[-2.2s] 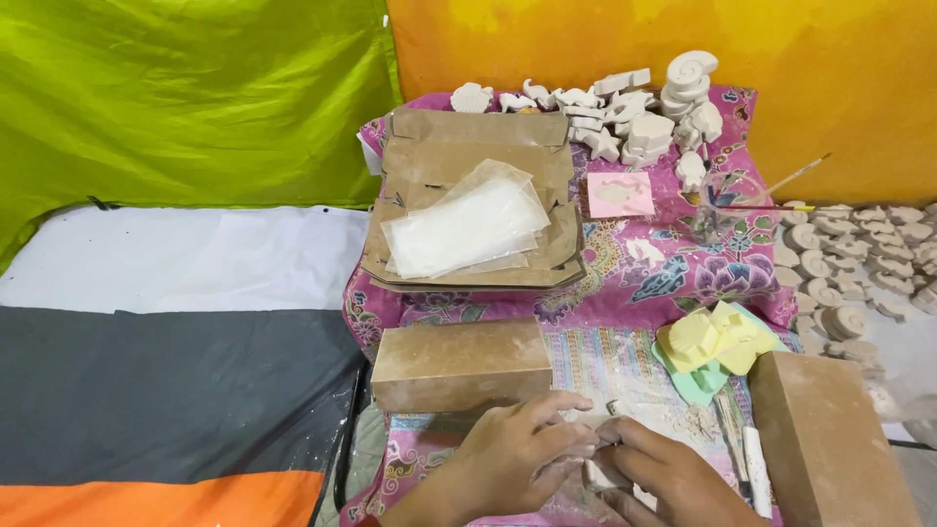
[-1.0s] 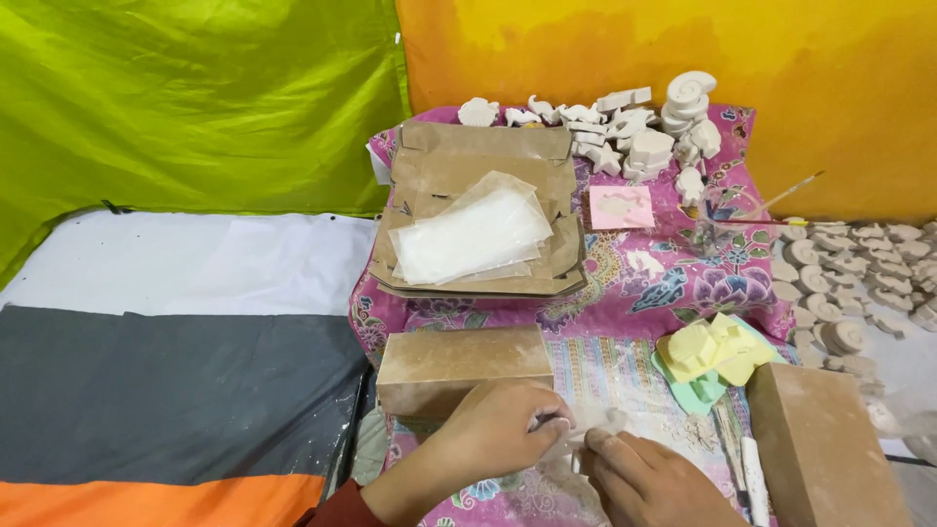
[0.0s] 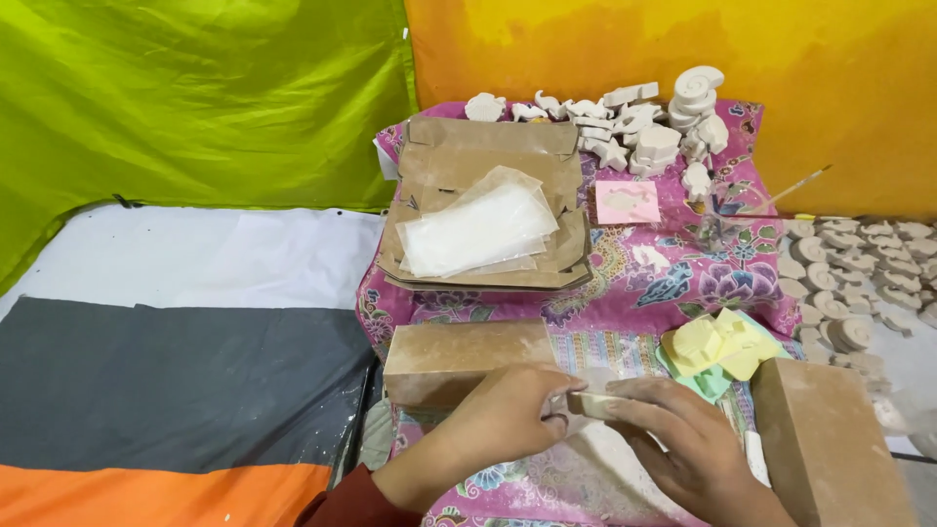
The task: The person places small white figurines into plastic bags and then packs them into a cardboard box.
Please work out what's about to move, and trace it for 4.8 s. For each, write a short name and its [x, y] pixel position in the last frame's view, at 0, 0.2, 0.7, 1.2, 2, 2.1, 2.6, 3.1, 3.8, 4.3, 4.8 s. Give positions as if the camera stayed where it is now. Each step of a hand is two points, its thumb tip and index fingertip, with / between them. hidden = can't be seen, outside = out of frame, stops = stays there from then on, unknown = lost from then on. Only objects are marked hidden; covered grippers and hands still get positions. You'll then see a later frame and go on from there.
clear plastic bag: [593, 444] [584, 438] [588, 428] [595, 405] [595, 378] [586, 378] [623, 469] [645, 436] [617, 416] [569, 464] [567, 468]
white plaster figurine: [597, 405] [590, 405] [576, 417] [566, 427] [586, 424] [585, 425] [588, 433] [571, 421] [569, 426] [555, 431] [551, 427]
left hand: [555, 422]/[579, 391] [563, 433]/[585, 397] [561, 417]/[586, 377] [586, 395]/[613, 362] [569, 464]/[569, 390] [565, 468]/[571, 400] [570, 435]/[572, 403] [561, 423]/[558, 408] [538, 399]/[546, 400] [519, 388]/[541, 393] [512, 388]/[531, 395]
right hand: [608, 429]/[606, 403] [601, 431]/[584, 415] [615, 423]/[602, 406] [591, 470]/[582, 417] [589, 455]/[604, 402] [590, 457]/[601, 402] [614, 450]/[608, 436] [626, 442]/[597, 429] [608, 455]/[600, 442] [698, 497]/[673, 447] outside/[619, 507]

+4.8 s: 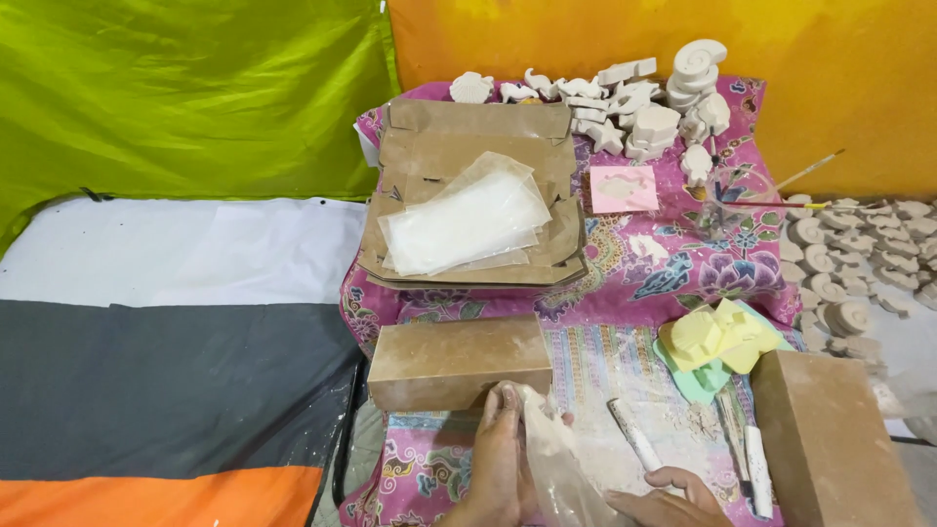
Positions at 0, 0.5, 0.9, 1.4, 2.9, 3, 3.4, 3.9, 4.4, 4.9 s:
clear plastic bag: [564, 468] [582, 469] [582, 470] [592, 475] [599, 441] [600, 441] [587, 414] [585, 411] [596, 402] [611, 397]
white plaster figurine: [548, 430] [547, 443] [545, 442] [554, 458] [599, 431] [594, 426] [576, 411] [565, 397] [578, 379] hidden
left hand: [506, 390]/[526, 396] [505, 394]/[523, 391] [510, 394]/[527, 399] [521, 396]/[536, 402] [539, 415]/[532, 375] [563, 433]/[553, 387] [556, 416]/[569, 404] [565, 423]/[570, 395] [574, 439]/[584, 409] [596, 441]/[619, 432]
right hand: [638, 526]/[617, 505] [651, 496]/[650, 441] [611, 493]/[611, 481] [604, 500]/[598, 484] unknown

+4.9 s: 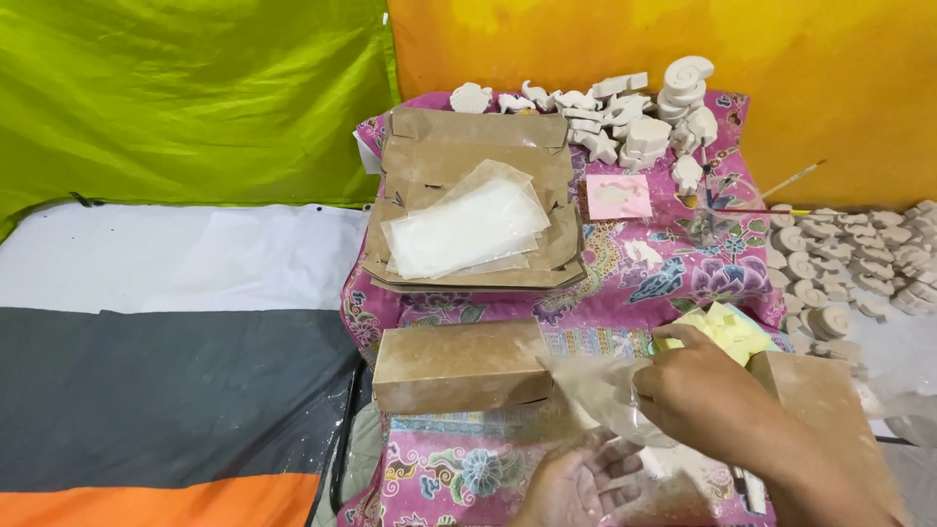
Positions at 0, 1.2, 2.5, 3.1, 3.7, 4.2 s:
clear plastic bag: [608, 395] [634, 400] [572, 479] [586, 461] [582, 463] [585, 468]
white plaster figurine: hidden hidden [575, 434] [588, 439] [587, 451] [585, 467]
left hand: [592, 439]/[614, 431] [595, 457]/[582, 426] [549, 494]/[568, 480] [546, 481]/[543, 480] [555, 505]/[556, 495] [568, 450]/[560, 436]
right hand: [650, 403]/[636, 396] [678, 457]/[627, 331] outside/[590, 497] outside/[637, 504] outside/[604, 507] [605, 472]/[614, 473]

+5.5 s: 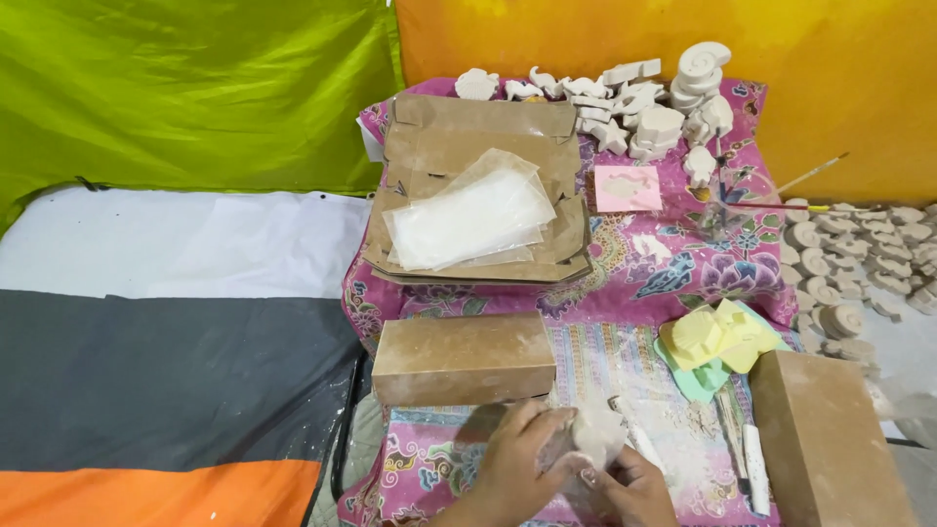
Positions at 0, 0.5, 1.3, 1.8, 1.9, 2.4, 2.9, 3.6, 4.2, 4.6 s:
clear plastic bag: [589, 442] [533, 438] hidden hidden hidden [478, 349] [478, 354] [478, 362] stops
white plaster figurine: [596, 432] [531, 427] hidden hidden hidden hidden hidden [476, 356] stops
small lidded cardboard box: [464, 359] [475, 358] [469, 330] [472, 328] [473, 328] [473, 328] [475, 346] [482, 346] [485, 337] [481, 346]
left hand: [576, 451]/[569, 411] [439, 359]/[446, 306] [408, 282]/[387, 261] [405, 289]/[386, 272] [402, 291]/[385, 270] [399, 291]/[384, 267] [401, 323]/[392, 301] [403, 349]/[375, 301] [392, 317]/[398, 301] [377, 306]/[389, 306]
right hand: [593, 476]/[589, 453] [545, 455]/[539, 445] [508, 343]/[514, 339] [482, 360]/[445, 346] [494, 341]/[475, 324] [488, 368]/[488, 357] [478, 392]/[481, 371] [538, 332]/[551, 323] [556, 329]/[552, 309] [553, 319]/[551, 293]

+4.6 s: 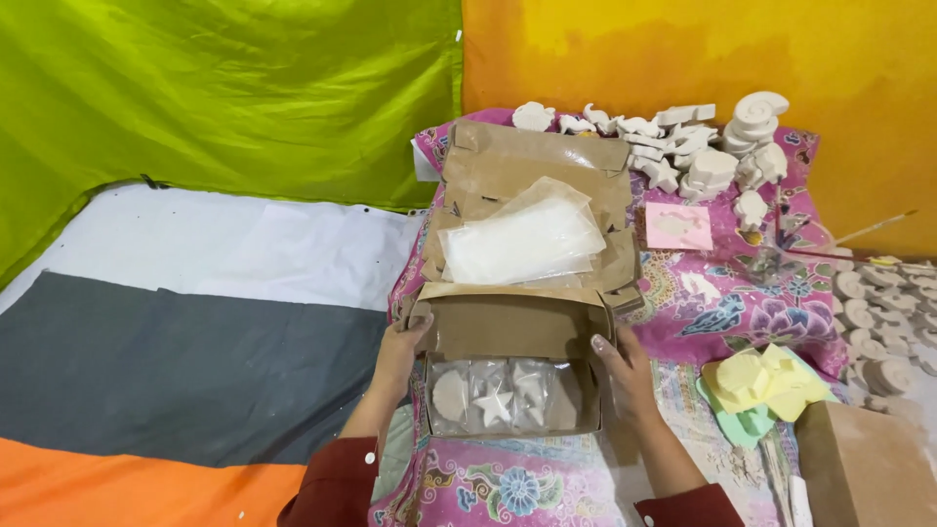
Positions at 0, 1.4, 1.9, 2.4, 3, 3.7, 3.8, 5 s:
small lidded cardboard box: [515, 366] [499, 389] stops
white plaster figurine: [772, 161] [781, 157] [864, 149] [780, 273] [634, 488] [657, 462] [649, 464] [641, 457]
dusty white stick tool: [679, 462] [679, 462] [679, 462] [679, 462] [691, 473] [705, 466] [665, 474] [667, 466]
right hand: [599, 346]/[597, 320] [795, 168]/[798, 188] [900, 155]/[885, 165] outside [698, 504]/[709, 479] [714, 498]/[726, 471] [684, 507]/[693, 476] [676, 495]/[686, 475]

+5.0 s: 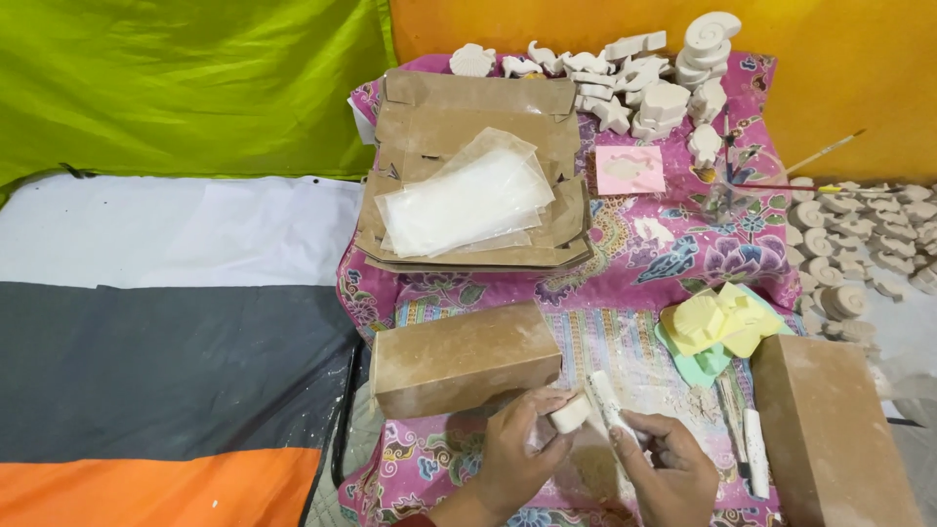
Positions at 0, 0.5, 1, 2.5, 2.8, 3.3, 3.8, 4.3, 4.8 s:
dusty white stick tool: [613, 416] [591, 419] [606, 414] [620, 408] [610, 413] [623, 416] [619, 418] [618, 421] [616, 409]
left hand: [575, 433]/[567, 401] [570, 440]/[555, 411] [571, 443]/[549, 421] [570, 446]/[551, 424] [573, 452]/[548, 429] [568, 449]/[548, 422] [568, 438]/[538, 417] [587, 440]/[580, 413] [586, 434]/[578, 407]
right hand: [613, 444]/[623, 424] [597, 444]/[604, 420] [607, 431]/[612, 410] [624, 423]/[629, 406] [618, 427]/[620, 409] [629, 423]/[631, 408] [629, 426]/[627, 407] [624, 430]/[628, 407] [617, 425]/[625, 403]

